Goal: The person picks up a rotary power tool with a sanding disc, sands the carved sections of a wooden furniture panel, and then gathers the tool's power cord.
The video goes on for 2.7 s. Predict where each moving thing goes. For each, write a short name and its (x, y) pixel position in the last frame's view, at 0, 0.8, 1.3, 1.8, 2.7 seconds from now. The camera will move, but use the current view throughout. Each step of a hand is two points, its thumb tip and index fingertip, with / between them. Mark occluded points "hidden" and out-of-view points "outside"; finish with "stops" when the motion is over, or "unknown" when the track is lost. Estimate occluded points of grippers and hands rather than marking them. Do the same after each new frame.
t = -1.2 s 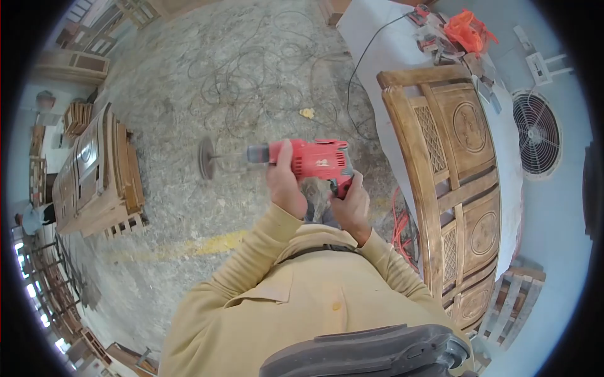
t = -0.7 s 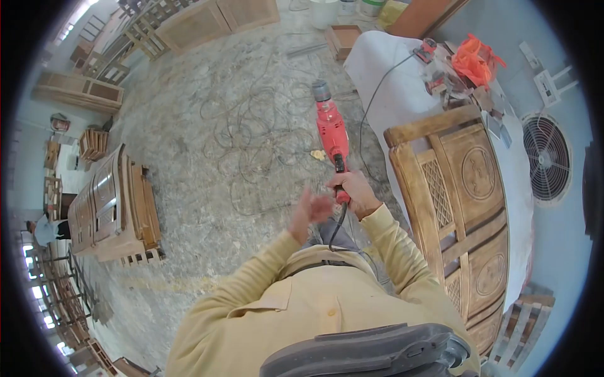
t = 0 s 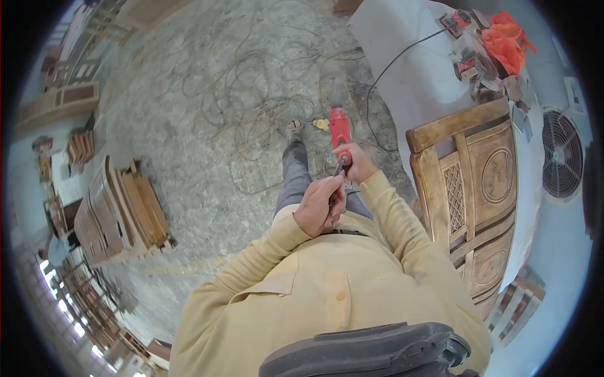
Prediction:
red rotary power tool with sanding disc: (340, 130) (330, 72) (323, 41) (310, 29) (314, 22)
rotary tool's black power cord: (339, 171) (315, 78) (337, 110) (297, 78) (279, 56)
left hand: (336, 175)/(340, 194) (309, 34)/(305, 35) (310, 23)/(309, 23) (298, 22)/(303, 27) (270, 26)/(272, 25)
right hand: (336, 147)/(341, 149) (326, 84)/(306, 102) (356, 231)/(362, 246) (327, 139)/(334, 156) (331, 85)/(334, 95)

